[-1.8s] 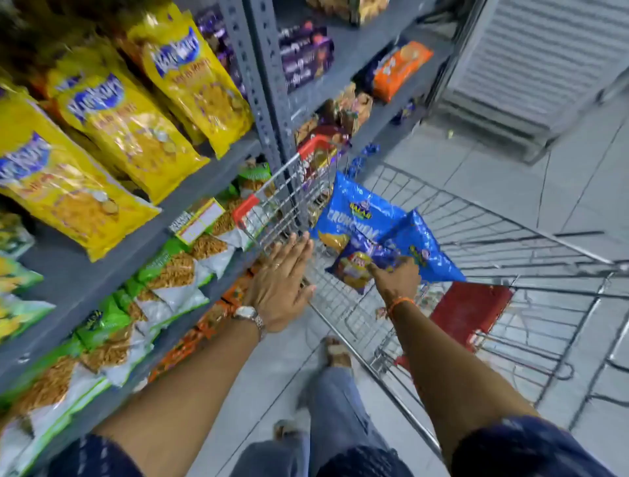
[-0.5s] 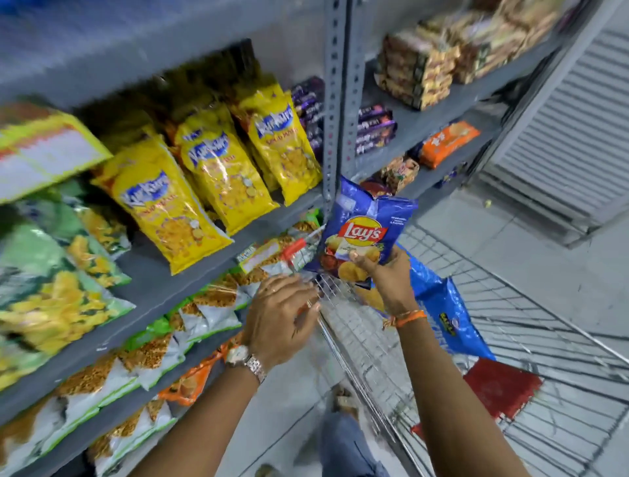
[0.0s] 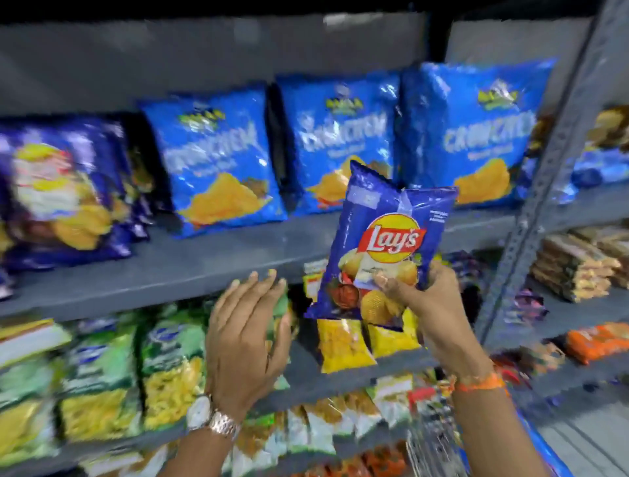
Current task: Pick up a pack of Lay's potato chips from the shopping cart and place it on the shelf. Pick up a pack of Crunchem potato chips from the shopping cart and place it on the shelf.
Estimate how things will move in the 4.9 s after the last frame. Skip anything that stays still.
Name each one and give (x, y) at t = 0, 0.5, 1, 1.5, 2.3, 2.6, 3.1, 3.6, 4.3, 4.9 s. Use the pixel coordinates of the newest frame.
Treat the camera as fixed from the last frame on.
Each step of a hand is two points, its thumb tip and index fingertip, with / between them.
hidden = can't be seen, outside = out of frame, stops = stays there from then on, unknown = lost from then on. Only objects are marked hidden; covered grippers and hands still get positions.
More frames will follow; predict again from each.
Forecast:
dark blue Lay's chips pack: (381, 251) (93, 205) (31, 217) (24, 220) hidden hidden hidden hidden hidden hidden
blue Balaji Crunchem chips pack: outside outside outside outside outside outside outside outside (556, 402) (484, 204)
left hand: (281, 312)/(279, 283) (144, 334)/(125, 292) (141, 353)/(120, 307) (146, 354)/(129, 311) (437, 428)/(440, 381) outside outside outside (477, 447)/(474, 427) (340, 277)/(332, 247)
right hand: (379, 280)/(381, 269) (147, 230)/(154, 220) (121, 251)/(134, 228) (114, 254)/(144, 229) (516, 332)/(526, 324) outside outside outside (544, 422)/(565, 412) (502, 230)/(516, 206)

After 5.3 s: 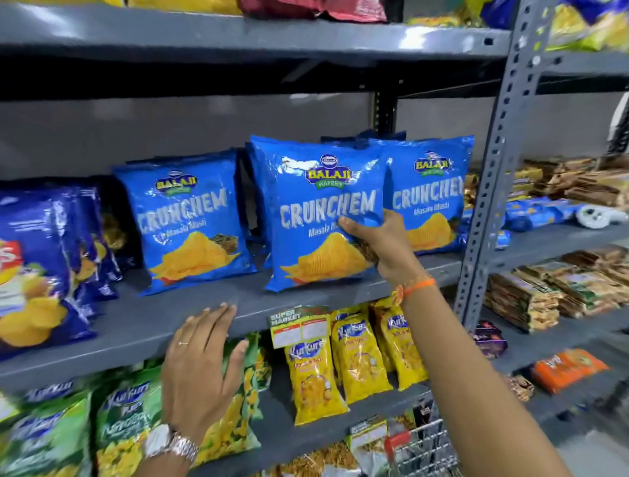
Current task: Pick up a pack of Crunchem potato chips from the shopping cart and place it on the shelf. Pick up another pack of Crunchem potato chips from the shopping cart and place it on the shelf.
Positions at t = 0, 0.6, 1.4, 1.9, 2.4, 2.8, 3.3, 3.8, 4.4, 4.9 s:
blue Balaji Crunchem chips pack: (322, 213) (334, 216) (301, 212) stops
blue Balaji Crunchem chips pack: outside outside outside outside outside outside outside (388, 313) (176, 239) (181, 238)
left hand: (242, 339)/(230, 310) (244, 339)/(232, 310) (430, 474)/(434, 446) outside outside outside outside (255, 375)/(255, 340) (143, 369)/(107, 347) (152, 377)/(115, 345)
right hand: (339, 226)/(347, 216) (351, 225)/(363, 218) (533, 464)/(540, 467) outside outside outside outside (388, 346)/(401, 323) (200, 256)/(216, 233) (208, 264)/(227, 213)

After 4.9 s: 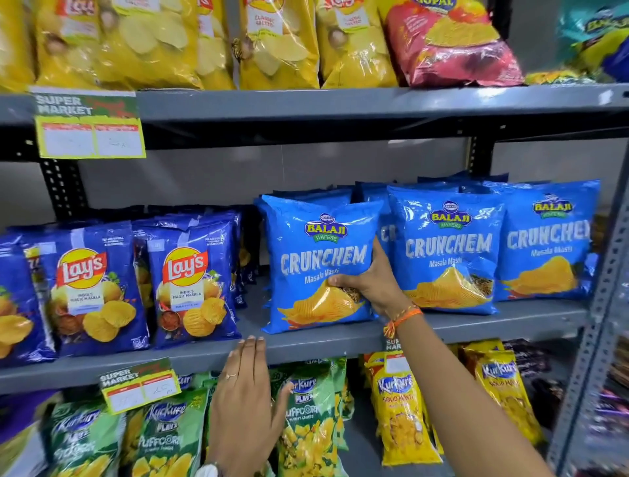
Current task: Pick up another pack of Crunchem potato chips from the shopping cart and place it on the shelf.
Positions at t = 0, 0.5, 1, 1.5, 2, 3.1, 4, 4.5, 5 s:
blue Balaji Crunchem chips pack: (446, 249) (446, 249) (449, 251) (437, 252) (428, 252) stops
left hand: (285, 381)/(253, 348) (325, 371)/(299, 341) (313, 375)/(298, 341) (314, 381)/(300, 343) (284, 384)/(270, 346) (274, 391)/(266, 346) (146, 396)/(130, 354) (87, 400)/(89, 366) (87, 403)/(89, 368)
right hand: (333, 286)/(347, 243) (410, 263)/(443, 240) (463, 243)/(474, 245) (461, 234)/(457, 231) (458, 249)/(471, 240) (328, 235)/(345, 220) (231, 276)/(262, 246) (172, 305)/(223, 275) (177, 306)/(226, 277)

